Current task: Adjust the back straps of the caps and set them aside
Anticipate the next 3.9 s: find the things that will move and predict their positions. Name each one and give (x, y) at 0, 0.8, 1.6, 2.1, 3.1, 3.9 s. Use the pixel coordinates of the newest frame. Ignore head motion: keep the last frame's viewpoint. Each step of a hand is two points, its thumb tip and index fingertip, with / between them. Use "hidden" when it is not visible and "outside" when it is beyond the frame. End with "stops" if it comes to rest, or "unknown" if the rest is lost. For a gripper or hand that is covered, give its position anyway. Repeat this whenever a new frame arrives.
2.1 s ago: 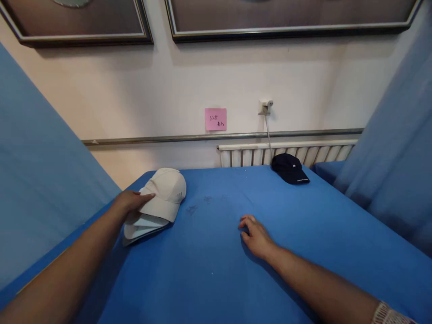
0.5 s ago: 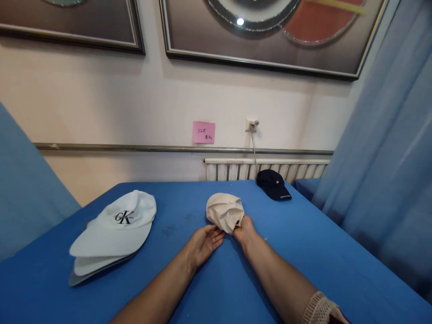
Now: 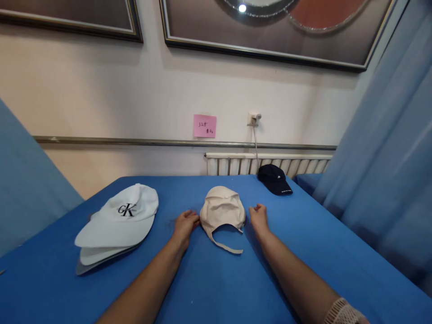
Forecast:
left hand: (199, 215)/(195, 209) (226, 233)/(231, 217) (227, 233)/(231, 224) (227, 234)/(233, 226) (206, 230)/(210, 230) (227, 239)/(228, 242)

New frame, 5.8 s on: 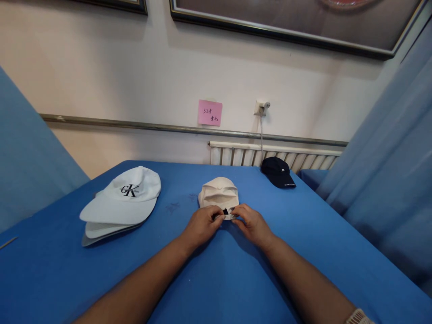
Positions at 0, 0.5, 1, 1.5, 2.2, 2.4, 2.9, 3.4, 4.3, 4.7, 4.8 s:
left hand: (223, 217)/(224, 221) (227, 218)/(226, 219) (225, 218)/(224, 221) (228, 218)/(226, 221) (223, 216)/(224, 213) (229, 224)/(234, 211) (227, 220)/(228, 216) (228, 220)/(230, 215) (218, 212)/(219, 207) (227, 218)/(225, 215) (227, 218)/(225, 215)
right hand: (235, 221)/(229, 216) (232, 222)/(228, 219) (232, 222)/(228, 218) (230, 221)/(229, 217) (237, 209)/(237, 208) (234, 212)/(236, 211) (238, 210)/(241, 209) (231, 217)/(231, 214) (230, 216)/(232, 220) (229, 217)/(230, 218) (229, 216)/(231, 217)

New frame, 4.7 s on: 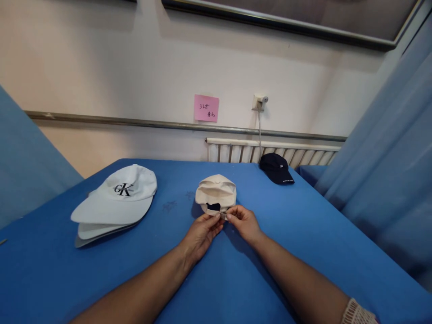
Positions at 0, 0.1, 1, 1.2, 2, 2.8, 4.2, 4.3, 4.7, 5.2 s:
left hand: (224, 216)/(222, 214) (224, 216)/(222, 213) (219, 212)/(219, 212) (223, 214)/(221, 212) (226, 217)/(225, 214) (224, 213)/(222, 212) (224, 214)/(224, 216) (225, 214)/(224, 217) (225, 215)/(224, 217) (225, 214)/(222, 231)

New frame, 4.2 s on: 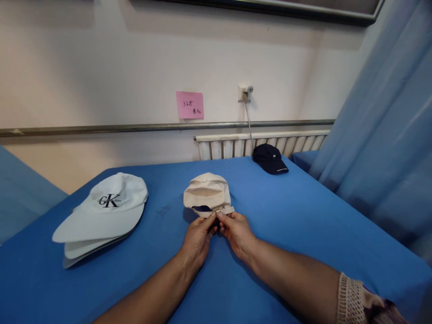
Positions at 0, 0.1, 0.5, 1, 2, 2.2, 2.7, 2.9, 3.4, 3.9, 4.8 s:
left hand: (218, 213)/(218, 215) (219, 213)/(219, 216) (219, 214)/(219, 216) (219, 213)/(218, 231) (208, 207)/(207, 209) (210, 208)/(208, 209) (205, 204)/(204, 208) (210, 210)/(207, 208) (207, 210)/(208, 209) (208, 210)/(210, 210) (213, 216)/(214, 216)
right hand: (218, 213)/(221, 217) (218, 213)/(222, 217) (215, 215)/(217, 216) (217, 213)/(223, 215) (219, 218)/(219, 202) (218, 213)/(215, 201) (215, 210)/(212, 208) (216, 210)/(216, 211) (217, 211)/(217, 208) (217, 213)/(212, 209) (216, 215)/(215, 213)

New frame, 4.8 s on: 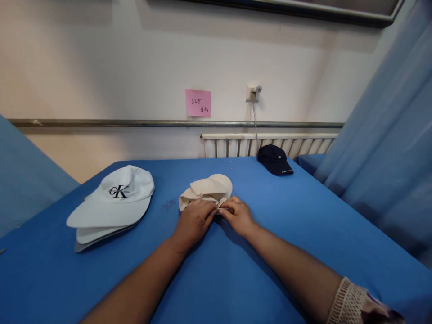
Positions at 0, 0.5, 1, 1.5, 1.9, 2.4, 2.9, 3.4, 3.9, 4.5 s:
left hand: (217, 211)/(217, 212) (215, 207)/(220, 206) (214, 207)/(210, 212) (214, 216)/(214, 215) (213, 212)/(215, 210) (211, 213)/(212, 217) (212, 216)/(211, 222) (212, 215)/(211, 219) (210, 217)/(209, 220) (217, 220)/(217, 210)
right hand: (219, 211)/(218, 209) (218, 216)/(219, 217) (220, 216)/(218, 217) (221, 216)/(216, 217) (222, 215)/(216, 215) (221, 216)/(215, 215) (219, 219)/(211, 219) (219, 219)/(211, 219) (218, 222)/(210, 224) (220, 213)/(217, 214)

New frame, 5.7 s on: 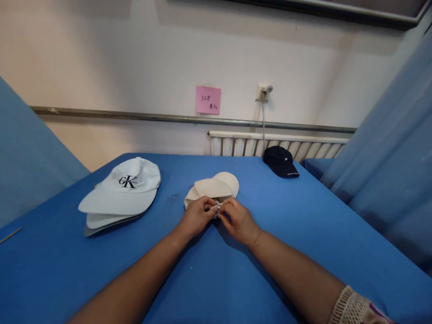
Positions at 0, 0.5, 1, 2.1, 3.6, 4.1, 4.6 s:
right hand: (222, 214)/(219, 215) (221, 211)/(220, 214) (223, 211)/(222, 214) (223, 210)/(221, 212) (224, 211)/(221, 212) (227, 209)/(223, 198) (227, 205)/(223, 207)

